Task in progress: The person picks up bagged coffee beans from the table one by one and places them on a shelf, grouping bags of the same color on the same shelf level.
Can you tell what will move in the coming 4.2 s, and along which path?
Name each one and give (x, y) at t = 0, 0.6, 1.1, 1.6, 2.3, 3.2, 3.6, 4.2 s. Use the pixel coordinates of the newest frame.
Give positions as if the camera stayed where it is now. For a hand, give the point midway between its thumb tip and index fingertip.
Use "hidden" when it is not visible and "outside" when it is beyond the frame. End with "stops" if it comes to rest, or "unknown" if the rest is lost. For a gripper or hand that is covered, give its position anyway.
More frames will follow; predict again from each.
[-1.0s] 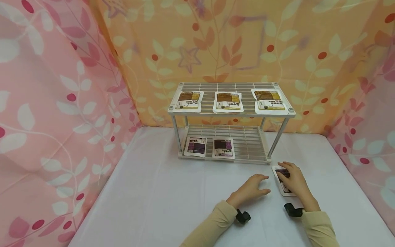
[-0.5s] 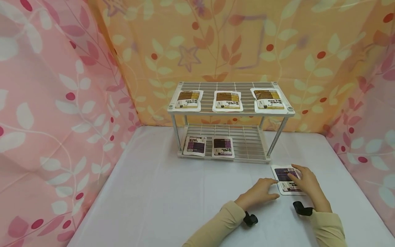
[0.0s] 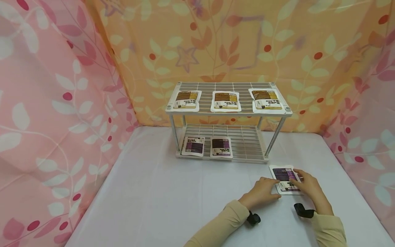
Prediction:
purple and white coffee bag: (286, 180) (285, 180) (279, 178) (272, 174) (262, 170) (254, 165) (252, 159) (252, 153)
left hand: (281, 190) (280, 189) (273, 185) (265, 183) (256, 179) (247, 174) (246, 170) (247, 164)
right hand: (293, 176) (293, 179) (287, 177) (279, 175) (267, 175) (260, 171) (257, 167) (254, 162)

